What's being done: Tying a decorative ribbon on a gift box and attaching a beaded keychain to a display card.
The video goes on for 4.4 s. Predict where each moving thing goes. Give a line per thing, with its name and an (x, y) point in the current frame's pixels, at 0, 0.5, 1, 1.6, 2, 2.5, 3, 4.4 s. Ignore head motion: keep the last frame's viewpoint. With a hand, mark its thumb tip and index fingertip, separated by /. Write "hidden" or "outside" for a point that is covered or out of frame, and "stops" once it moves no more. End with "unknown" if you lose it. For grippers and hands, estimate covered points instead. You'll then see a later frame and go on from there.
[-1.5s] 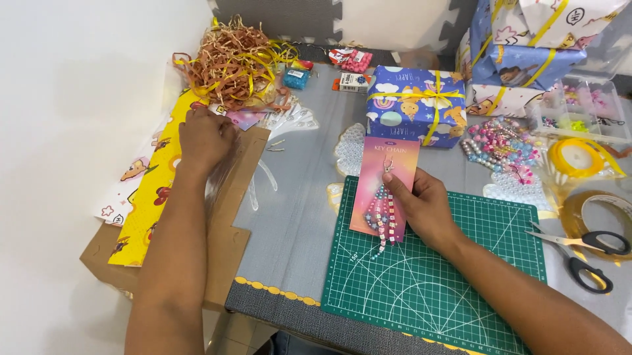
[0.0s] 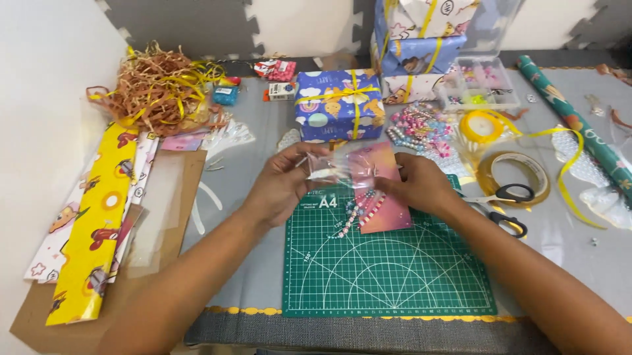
pink display card with beaded keychain: (379, 188) (383, 185) (384, 185) (384, 185) (384, 185) (389, 189) (404, 144) (412, 149)
clear plastic sleeve: (341, 170) (337, 175) (335, 188) (338, 210) (326, 193) (324, 192) (325, 186) (330, 188)
left hand: (320, 157)/(326, 149) (323, 156)/(332, 146) (321, 156)/(320, 146) (344, 202)/(339, 169) (324, 178)/(317, 149) (319, 168)/(309, 144) stops
right hand: (377, 184)/(389, 171) (359, 208)/(364, 169) (370, 201)/(361, 175) (369, 190)/(363, 183) (402, 165)/(419, 158) (392, 171)/(404, 170) (433, 138)/(427, 134) (420, 142)/(416, 127)

